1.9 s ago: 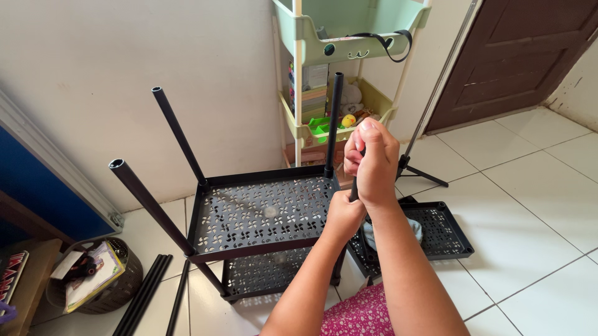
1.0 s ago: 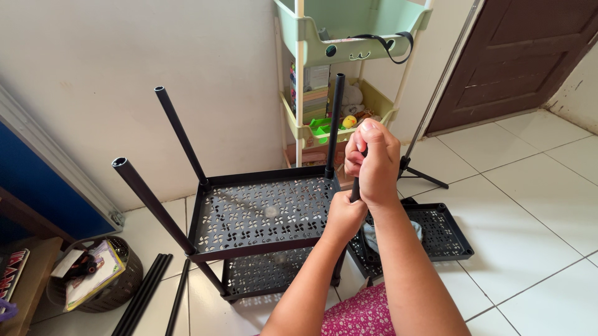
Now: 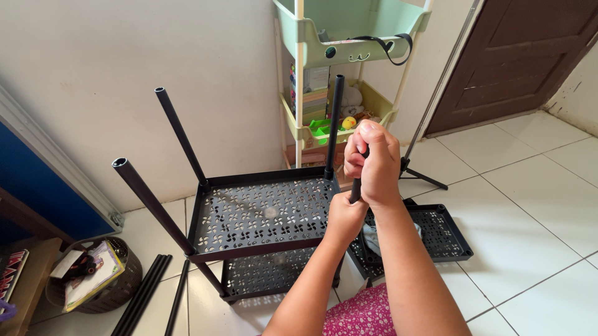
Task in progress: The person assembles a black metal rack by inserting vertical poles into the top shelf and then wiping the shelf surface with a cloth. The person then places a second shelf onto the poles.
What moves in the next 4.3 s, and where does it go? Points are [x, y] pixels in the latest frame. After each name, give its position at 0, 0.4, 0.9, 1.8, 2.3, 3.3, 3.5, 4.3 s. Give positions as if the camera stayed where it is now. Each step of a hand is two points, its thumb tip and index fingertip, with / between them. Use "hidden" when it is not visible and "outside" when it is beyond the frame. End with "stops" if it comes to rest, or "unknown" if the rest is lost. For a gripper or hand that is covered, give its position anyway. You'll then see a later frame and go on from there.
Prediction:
black pole: [358, 184] [358, 184] [359, 184] [360, 185] [360, 185] [353, 155] stops
left hand: [368, 196]/[365, 211] [370, 194]/[364, 211] [367, 195]/[363, 210] [369, 192]/[360, 213] [368, 196]/[362, 209] [325, 224]/[311, 212] [288, 224]/[275, 217] [269, 225]/[266, 235]
right hand: [367, 126]/[365, 149] [367, 127]/[367, 149] [366, 128]/[368, 150] [370, 130]/[372, 152] [376, 126]/[372, 151] [336, 195]/[385, 169] [315, 238]/[332, 210] [288, 242]/[297, 238]

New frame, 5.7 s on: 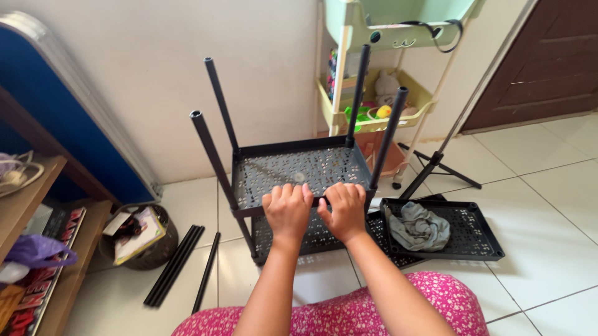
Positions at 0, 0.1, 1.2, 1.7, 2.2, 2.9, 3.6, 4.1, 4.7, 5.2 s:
gray cloth: [418, 227] [418, 227] [418, 227] [418, 227] [418, 227] [422, 217] [387, 214] [334, 204] [298, 175] [296, 167]
left hand: [305, 185]/[300, 197] [306, 186]/[301, 196] [326, 225]/[321, 196] [405, 239]/[412, 212] [399, 238]/[400, 218] [396, 229]/[393, 212] [388, 232]/[368, 204] [330, 240]/[314, 196] [291, 190]/[285, 156] [272, 170]/[267, 154]
right hand: [319, 201]/[327, 198] [319, 201]/[327, 197] [347, 228]/[340, 199] [415, 228]/[418, 196] [424, 230]/[446, 199] [416, 228]/[422, 205] [381, 221]/[398, 202] [327, 223]/[351, 195] [310, 180]/[319, 169] [320, 174]/[326, 153]

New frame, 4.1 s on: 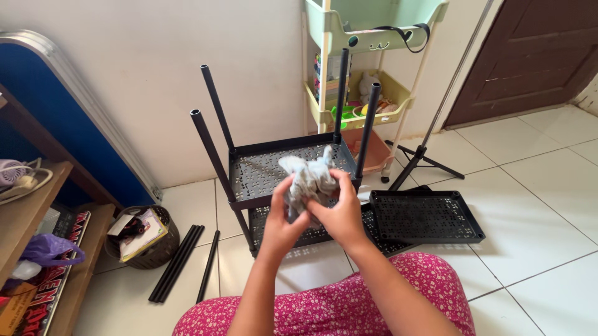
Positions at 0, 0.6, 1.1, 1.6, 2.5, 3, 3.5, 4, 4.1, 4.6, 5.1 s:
gray cloth: [309, 179] [282, 162] [280, 157] [278, 158] [279, 158] [279, 159] [278, 160] [279, 163] [279, 163] [287, 158] [286, 162]
left hand: [309, 213]/[294, 177] [277, 177]/[270, 147] [259, 162]/[254, 148] [260, 164]/[256, 145] [269, 165]/[252, 148] [269, 165]/[253, 148] [265, 164]/[244, 151] [265, 158]/[258, 153] [262, 155]/[256, 151] [282, 150]/[291, 140] [288, 161]/[273, 137]
right hand: [307, 199]/[326, 174] [294, 168]/[302, 159] [303, 163]/[308, 144] [300, 165]/[307, 146] [300, 167]/[299, 146] [300, 167]/[300, 146] [300, 166]/[301, 150] [302, 167]/[306, 158] [302, 166]/[307, 157] [309, 157]/[312, 138] [301, 162]/[305, 146]

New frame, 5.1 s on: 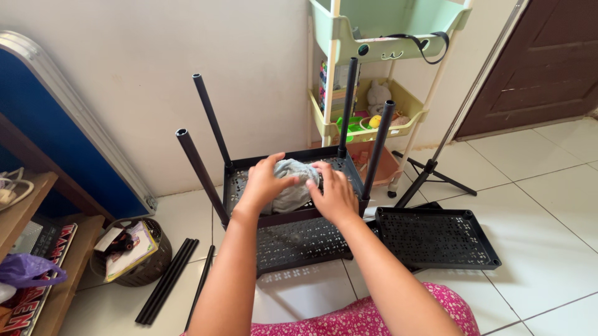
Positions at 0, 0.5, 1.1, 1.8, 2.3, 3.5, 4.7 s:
gray cloth: [294, 183] [296, 185] [302, 182] [300, 189] [299, 166] [246, 175] [322, 164]
left hand: [297, 182]/[281, 154] [300, 208]/[280, 163] [298, 200]/[293, 164] [290, 212]/[288, 170] [300, 177]/[273, 149] [265, 186]/[246, 154] [335, 171]/[339, 156]
right hand: [310, 183]/[316, 166] [307, 197]/[312, 172] [303, 199]/[311, 162] [309, 203]/[308, 173] [307, 179]/[319, 153] [324, 190]/[342, 168] [322, 169]/[340, 160]

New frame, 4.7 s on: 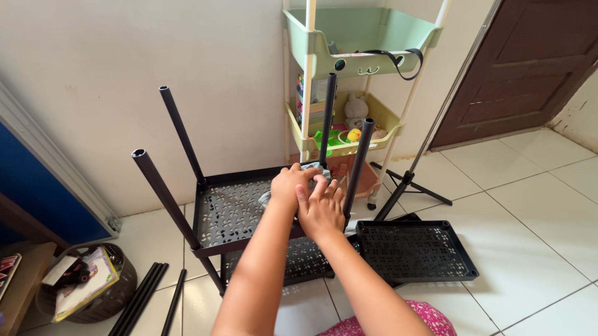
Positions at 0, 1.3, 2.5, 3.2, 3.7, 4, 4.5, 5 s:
gray cloth: [301, 180] [268, 192] [273, 183] [223, 188] [291, 186] [300, 193] [258, 213] [238, 191]
left hand: [314, 187]/[318, 172] [271, 204]/[273, 180] [275, 192]/[277, 172] [226, 198]/[226, 177] [296, 188]/[297, 176] [300, 208]/[306, 200] [244, 228]/[257, 203] [246, 195]/[243, 174]

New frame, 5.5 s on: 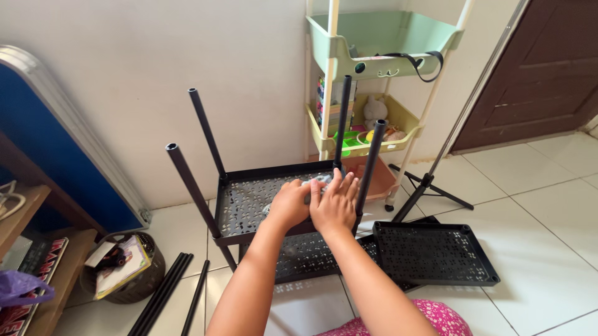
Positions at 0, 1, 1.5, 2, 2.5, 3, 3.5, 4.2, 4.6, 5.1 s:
gray cloth: [306, 188] [301, 254] [283, 246] [290, 255] [279, 262] [293, 261] stops
black perforated shelf tray: [434, 253] [434, 253] [434, 253] [434, 253] [434, 253] [434, 253] [431, 254] [445, 262] [483, 237] [489, 238]
left hand: [314, 197]/[321, 185] [298, 277]/[309, 263] [282, 254]/[288, 236] [283, 255]/[288, 240] [320, 253]/[321, 242] [407, 253]/[402, 250] [411, 285]/[414, 280] [415, 275]/[420, 275] [430, 266]/[444, 258] [421, 271]/[438, 264]
right hand: [314, 182]/[339, 169] [323, 280]/[324, 253] [307, 272]/[311, 247] [304, 272]/[316, 247] [322, 276]/[326, 246] [417, 264]/[423, 234] [425, 292]/[423, 269] [445, 291]/[442, 269] [467, 279]/[468, 250] [474, 283]/[467, 252]

